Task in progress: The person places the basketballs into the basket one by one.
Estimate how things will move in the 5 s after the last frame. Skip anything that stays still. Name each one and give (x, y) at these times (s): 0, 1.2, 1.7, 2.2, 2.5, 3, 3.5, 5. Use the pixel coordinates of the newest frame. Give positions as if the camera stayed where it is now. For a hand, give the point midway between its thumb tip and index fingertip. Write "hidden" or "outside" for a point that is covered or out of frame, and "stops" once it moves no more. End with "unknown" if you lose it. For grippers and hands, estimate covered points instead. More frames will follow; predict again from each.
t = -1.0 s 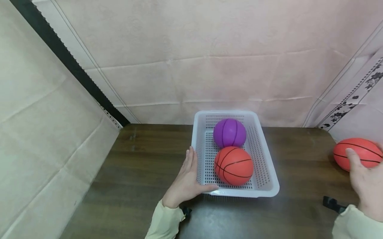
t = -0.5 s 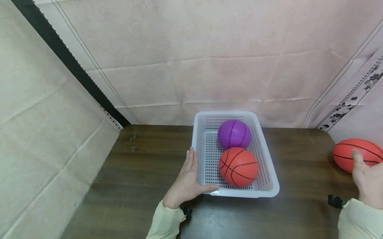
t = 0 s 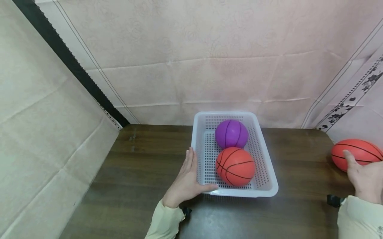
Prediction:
orange basketball: (357, 155) (357, 154) (359, 155) (358, 156) (359, 156) (346, 151) (321, 142) (272, 136)
right hand: (372, 155) (364, 153) (363, 153) (363, 157) (365, 158) (351, 148) (326, 138) (273, 137)

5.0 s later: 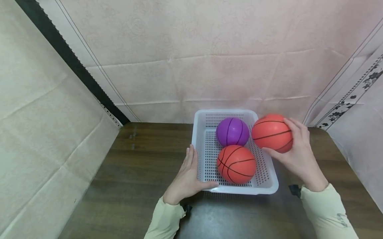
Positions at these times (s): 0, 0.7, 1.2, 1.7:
orange basketball: (272, 134) (245, 137) (245, 141) (242, 143)
right hand: (274, 135) (249, 138) (252, 142) (250, 152)

